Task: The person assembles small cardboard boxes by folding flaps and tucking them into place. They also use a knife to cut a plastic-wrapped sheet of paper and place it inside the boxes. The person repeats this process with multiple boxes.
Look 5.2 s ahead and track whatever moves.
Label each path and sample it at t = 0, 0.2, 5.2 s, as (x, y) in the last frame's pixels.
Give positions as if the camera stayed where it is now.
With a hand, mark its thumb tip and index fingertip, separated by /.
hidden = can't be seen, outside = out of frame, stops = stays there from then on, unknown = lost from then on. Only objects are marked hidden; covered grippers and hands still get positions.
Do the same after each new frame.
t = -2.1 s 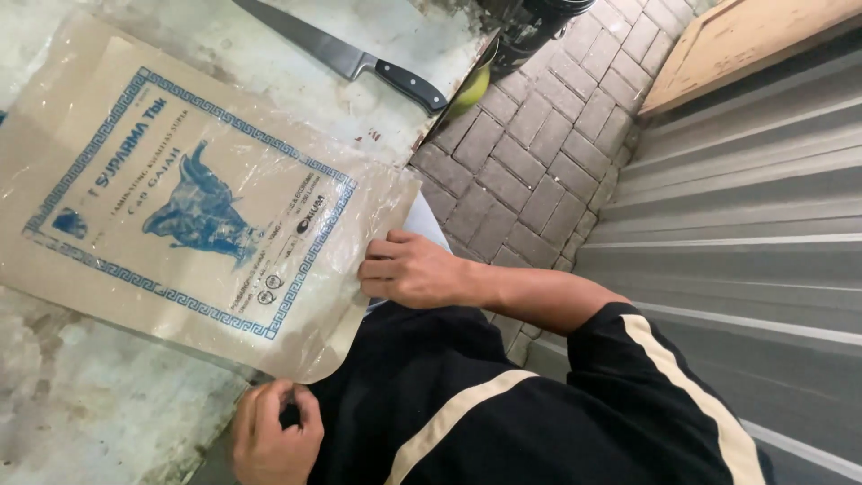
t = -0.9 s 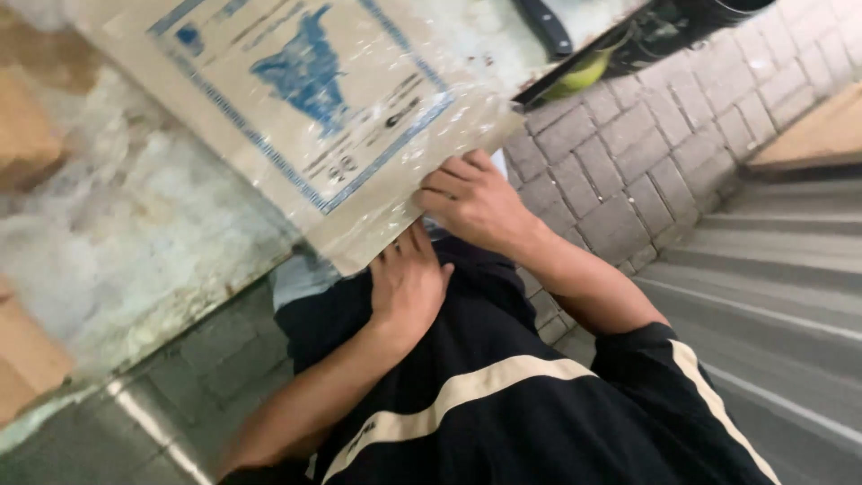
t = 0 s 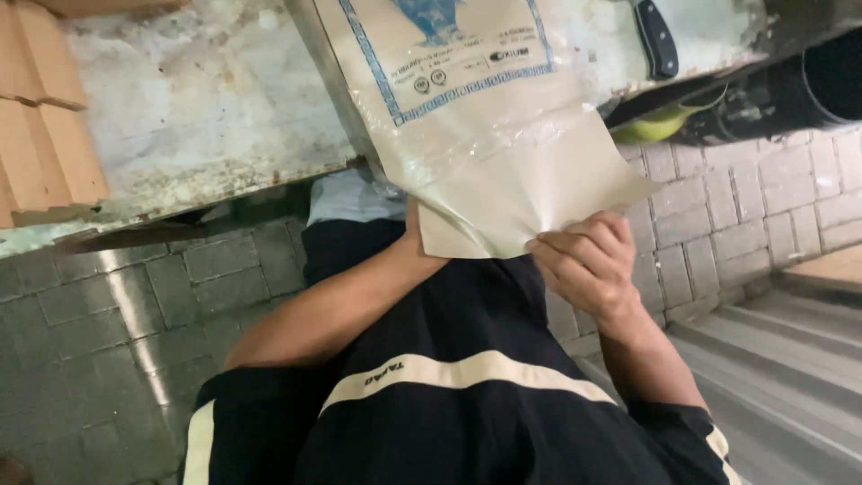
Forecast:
plastic-wrapped paper pack with blue print: (438, 47) (443, 43) outside
beige sheet of wrapping paper: (525, 189) (535, 195) (427, 8)
right hand: (533, 238)/(535, 249) (570, 268)/(568, 281) unknown

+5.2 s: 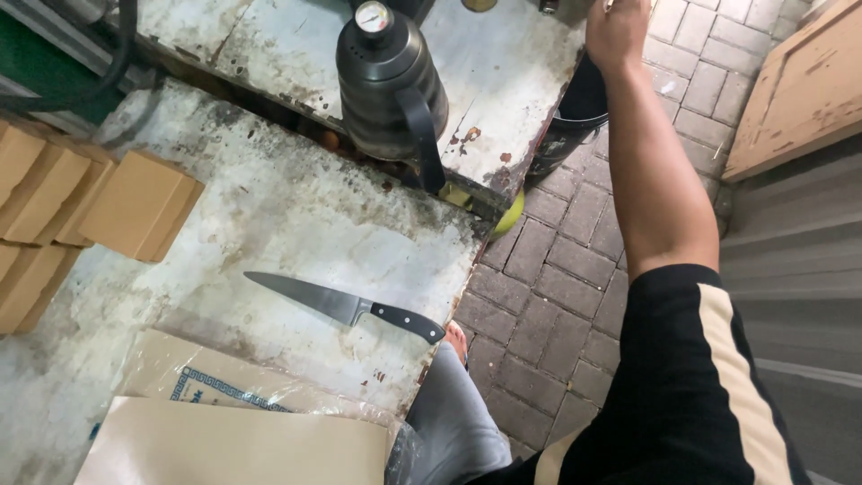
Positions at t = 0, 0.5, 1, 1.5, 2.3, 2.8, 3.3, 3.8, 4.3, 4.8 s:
beige sheet of wrapping paper: (236, 447) (236, 447) (236, 447) outside outside outside (245, 472) (244, 475) (246, 471) (258, 460)

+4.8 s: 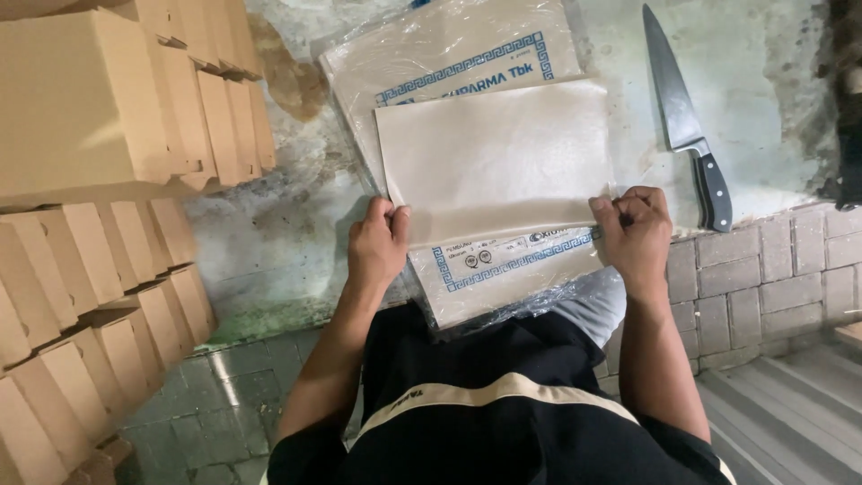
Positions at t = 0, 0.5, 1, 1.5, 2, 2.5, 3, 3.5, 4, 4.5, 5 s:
left hand: (408, 213)/(396, 218) (407, 212)/(395, 221) (409, 212)/(396, 220) (401, 219)/(387, 213) (400, 212)/(384, 196) (411, 224)/(386, 202) (404, 215)/(386, 196) (523, 233)/(505, 191) (499, 242)/(473, 164) (437, 253)/(381, 170) (437, 251)/(370, 172)
right hand: (597, 199)/(615, 221) (591, 199)/(615, 223) (588, 197)/(618, 216) (585, 197)/(621, 228) (585, 194)/(624, 230) (587, 193)/(617, 213) (587, 191)/(616, 215) (585, 192)/(618, 212) (587, 193)/(615, 216) (586, 193)/(620, 217) (461, 239)/(490, 241)

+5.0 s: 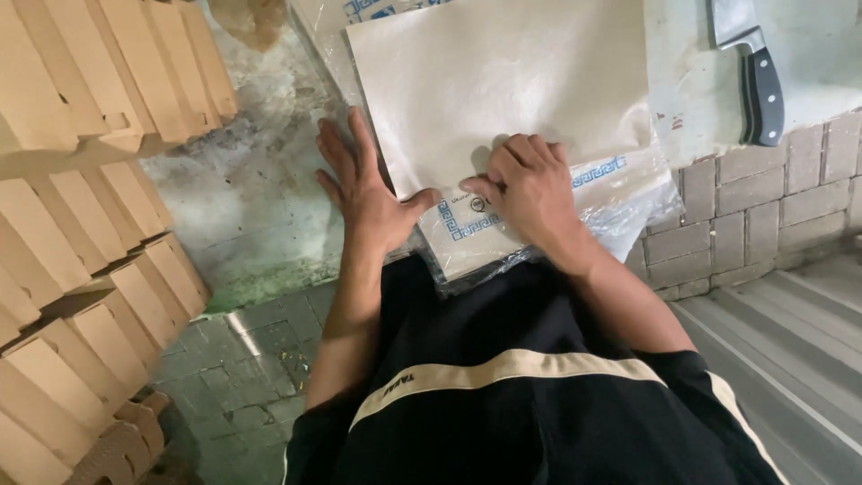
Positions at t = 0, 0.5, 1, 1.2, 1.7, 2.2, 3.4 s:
beige sheet of wrapping paper: (501, 84) (497, 81) (507, 70) (507, 82) (407, 65) (395, 64) (456, 34)
black-handled chef's knife: (741, 35) (741, 35) (741, 35) (741, 35) (741, 35) (784, 50) (599, 212)
left hand: (439, 195)/(350, 107) (423, 197)/(333, 115) (453, 199)/(471, 162) (438, 202)/(450, 162) (461, 236)/(431, 180) (365, 182)/(390, 173) (548, 172)/(567, 103)
right hand: (466, 180)/(499, 179) (617, 141)/(663, 143) (475, 220)/(476, 155) (509, 222)/(500, 152) (739, 134)/(813, 89) (772, 104)/(775, 93) (603, 292)/(618, 258)

